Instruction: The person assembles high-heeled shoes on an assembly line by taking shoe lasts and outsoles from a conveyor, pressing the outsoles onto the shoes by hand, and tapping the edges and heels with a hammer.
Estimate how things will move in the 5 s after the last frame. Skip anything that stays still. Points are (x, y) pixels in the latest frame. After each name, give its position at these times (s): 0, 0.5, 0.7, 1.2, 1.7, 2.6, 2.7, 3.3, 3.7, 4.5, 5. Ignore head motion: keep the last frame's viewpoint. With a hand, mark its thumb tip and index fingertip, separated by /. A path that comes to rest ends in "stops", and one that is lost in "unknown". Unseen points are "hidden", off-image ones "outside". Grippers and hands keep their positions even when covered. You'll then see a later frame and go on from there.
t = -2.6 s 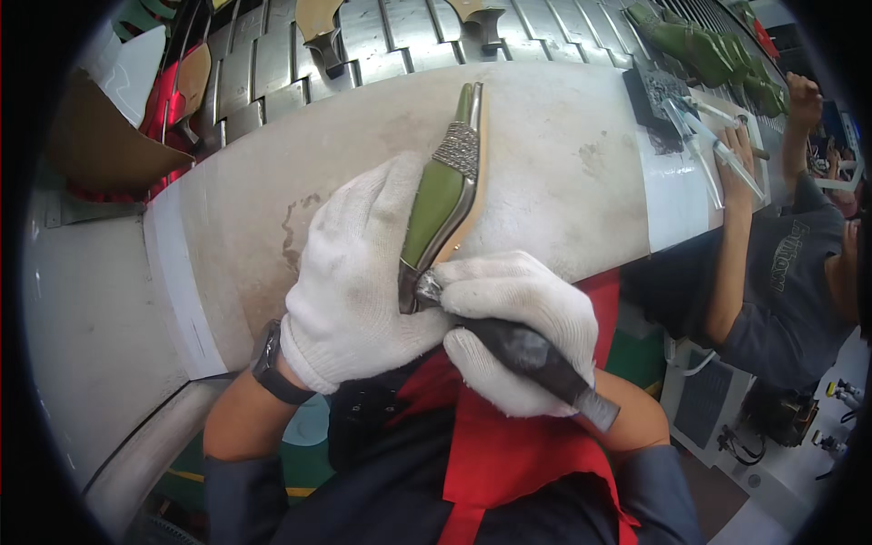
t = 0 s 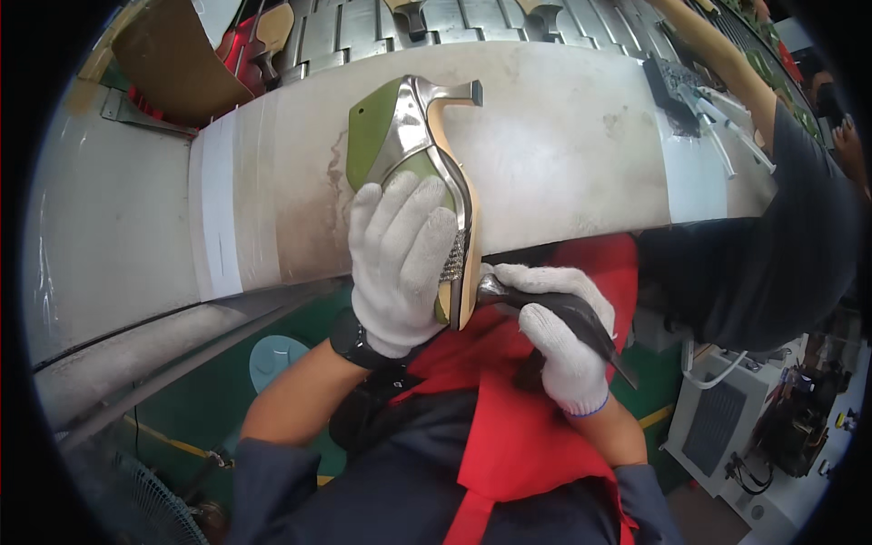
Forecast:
silver high-heeled sandal on green last: (416, 191) (417, 201) (418, 199) (420, 198) (428, 195) (434, 225) (446, 227) (421, 213) (412, 200) (399, 194) (430, 240)
black cobbler's hammer: (556, 313) (568, 223) (555, 221) (531, 367) (527, 315) (497, 130) (510, 106) (496, 78) (527, 118) (526, 152) (527, 140)
left hand: (467, 250)/(442, 200) (473, 262)/(449, 233) (453, 263)/(454, 235) (458, 263)/(454, 234) (465, 262)/(462, 234) (473, 281)/(465, 268) (488, 281)/(485, 270) (463, 270)/(453, 255) (453, 257)/(444, 239) (452, 272)/(386, 205) (236, 243)/(362, 173)
right hand: (522, 310)/(514, 270) (540, 252)/(516, 204) (519, 247)/(502, 198) (488, 360)/(473, 332) (498, 348)/(496, 293) (465, 182)/(476, 158) (479, 167)/(483, 137) (450, 137)/(440, 122) (463, 180)/(458, 166) (546, 153)/(532, 126) (627, 238)/(497, 205)

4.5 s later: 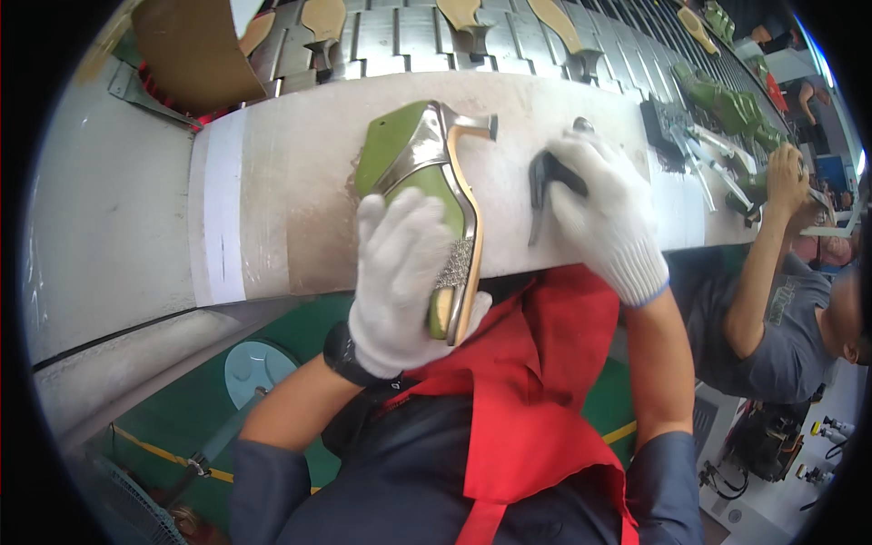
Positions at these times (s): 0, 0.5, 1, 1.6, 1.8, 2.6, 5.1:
silver high-heeled sandal on green last: (429, 204) (479, 252) (642, 18) (650, 39) stops
black cobbler's hammer: (552, 177) (634, 176) stops
tan outsole with silver heel: (463, 19) (463, 19) (463, 19) (475, 8) (510, 31) (492, 70) (524, 251)
silver sandal upper on green last: hidden outside outside outside outside outside (288, 108)
left hand: (473, 285)/(439, 214) (299, 233)/(427, 179) (448, 259)/(450, 210) (432, 212)/(429, 164) (437, 45)/(414, 8) outside (231, 45)/outside
right hand: (569, 180)/(560, 153) (647, 261)/(539, 224) (656, 14)/(656, 21) (483, 32)/(493, 26) (536, 39)/(530, 36) (520, 84)/(502, 81) (513, 301)/(500, 277)

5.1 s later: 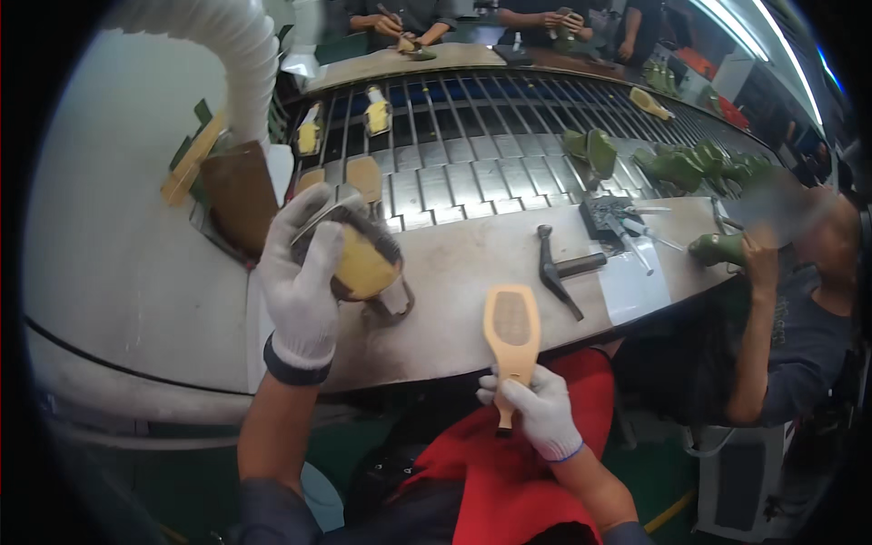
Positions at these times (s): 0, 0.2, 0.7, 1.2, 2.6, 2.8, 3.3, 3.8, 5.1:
tan outsole with silver heel: (512, 343) (511, 379) (452, 355) (435, 357) (463, 289) (461, 284) (394, 370) (336, 384) (408, 338)
silver sandal upper on green last: (361, 262) (403, 299) (391, 317) (398, 312) (421, 303) (422, 309) (343, 301) (301, 305) (382, 337)
left hand: (327, 225)/(318, 189) (357, 237)/(366, 193) (367, 269)/(432, 251) (436, 391)/(435, 269) (385, 201)/(444, 193) (400, 225)/(433, 190) (321, 327)/(349, 304) (304, 319)/(299, 309) (342, 265)/(365, 262)
right hand: (507, 378)/(498, 365) (511, 401)/(489, 392) (452, 378)/(432, 375) (445, 388)/(425, 390) (479, 290)/(455, 292) (480, 288)/(459, 287) (414, 389)/(411, 403) (349, 422)/(358, 401) (463, 380)/(466, 343)

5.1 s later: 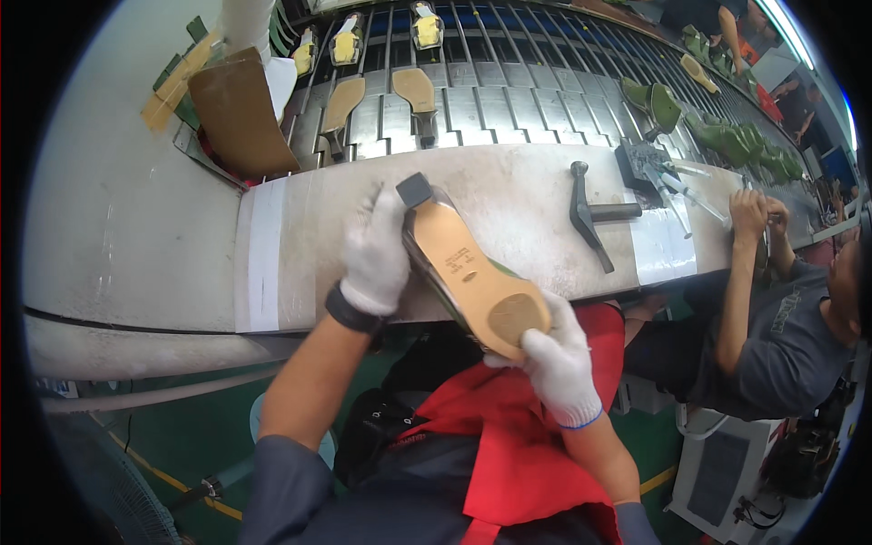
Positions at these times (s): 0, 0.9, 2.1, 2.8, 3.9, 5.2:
tan outsole with silver heel: (474, 277) (430, 277) (402, 282) (448, 258) (417, 265) (422, 272)
silver sandal upper on green last: (456, 279) (418, 262) (387, 277) (424, 264) (402, 247) (410, 241)
left hand: (399, 188)/(425, 185) (347, 193)/(452, 207) (376, 172)/(438, 201) (432, 146)/(454, 163) (383, 280)/(348, 231) (396, 282)/(387, 211)
right hand: (530, 325)/(529, 284) (452, 283)/(431, 237) (437, 269)/(402, 218) (422, 206)/(444, 201) (447, 267)/(442, 201) (427, 273)/(429, 206)

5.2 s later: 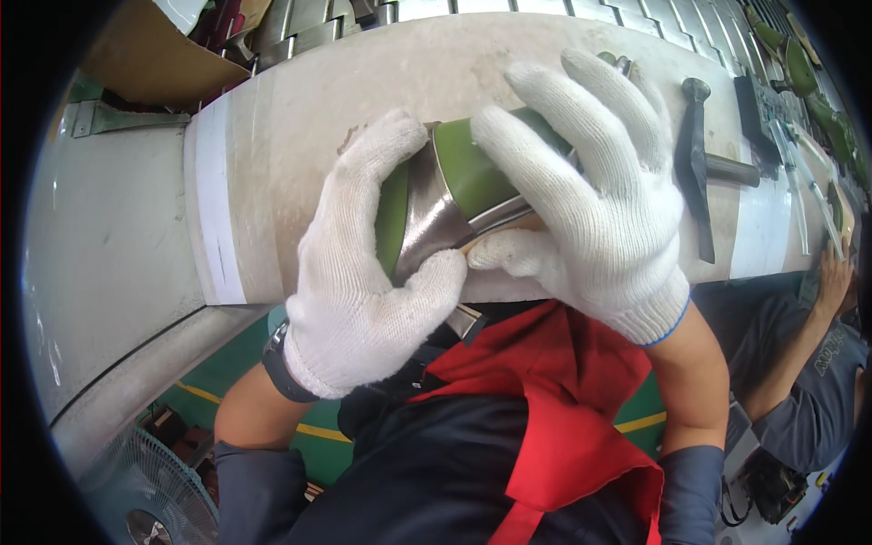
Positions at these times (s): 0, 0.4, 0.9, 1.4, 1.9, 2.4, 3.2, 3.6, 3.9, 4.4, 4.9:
black cobbler's hammer: (698, 166) (698, 166) (698, 166) (696, 177) (670, 219) (714, 165) (674, 254) (541, 349) (582, 331) (522, 343) (578, 340)
tan outsole with silver heel: (477, 245) (460, 265) (483, 241) (564, 174) (559, 181) (557, 168) (543, 178) (529, 198) (478, 232) (470, 224) (472, 233)
silver sandal upper on green last: (456, 184) (462, 188) (483, 168) (524, 155) (532, 165) (530, 146) (532, 152) (528, 158) (464, 180) (464, 176) (452, 184)
left hand: (429, 249)/(410, 123) (433, 263)/(416, 120) (464, 238)/(423, 111) (530, 202)/(542, 42) (518, 224)/(576, 58) (528, 227)/(546, 45) (526, 227)/(534, 39) (518, 243)/(527, 40) (454, 202)/(465, 85) (443, 191)/(456, 95) (422, 176)/(438, 90)
right hand: (486, 243)/(499, 123) (507, 236)/(488, 128) (527, 174)/(534, 74) (712, 179)/(693, 125) (627, 204)/(602, 168) (635, 159)/(626, 108) (593, 226)/(607, 162) (485, 294)/(504, 252) (517, 271)/(531, 225) (465, 315)/(465, 269) (544, 265)/(554, 222)

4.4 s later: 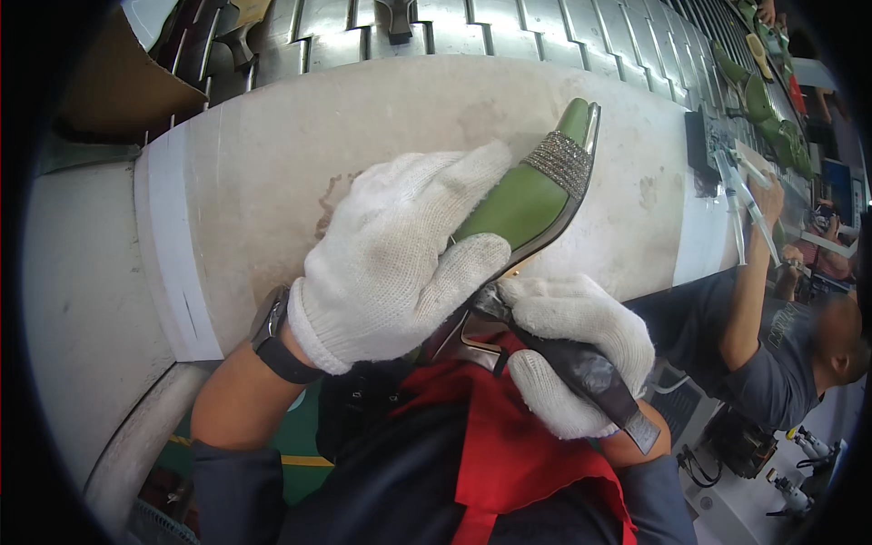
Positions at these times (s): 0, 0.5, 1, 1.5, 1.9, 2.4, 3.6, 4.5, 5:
black cobbler's hammer: (572, 361) (614, 349) (692, 253) (662, 203) (741, 534) hidden (587, 359) (579, 399) (535, 223)
tan outsole with silver heel: (515, 268) (507, 274) (548, 233) (582, 178) (656, 407) (606, 486) (428, 279) (423, 268) (411, 248)
silver sandal upper on green last: (507, 225) (491, 230) (535, 210) (496, 193) (623, 424) (578, 462) (377, 272) (372, 269) (354, 262)
left hand: (485, 238)/(499, 148) (469, 224)/(479, 139) (545, 235)/(538, 115) (572, 261)/outside (644, 400)/(789, 342) (615, 436)/(761, 399) (438, 337)/(427, 334) (415, 331)/(416, 327) (420, 321)/(419, 344)
right hand: (509, 347)/(523, 309) (572, 297)/(594, 265) (632, 229)/(626, 187) (632, 164)/(615, 148) outside/(758, 474) outside/(781, 475) (535, 370)/(516, 325) (515, 399)/(515, 354) (459, 263)/(443, 223)

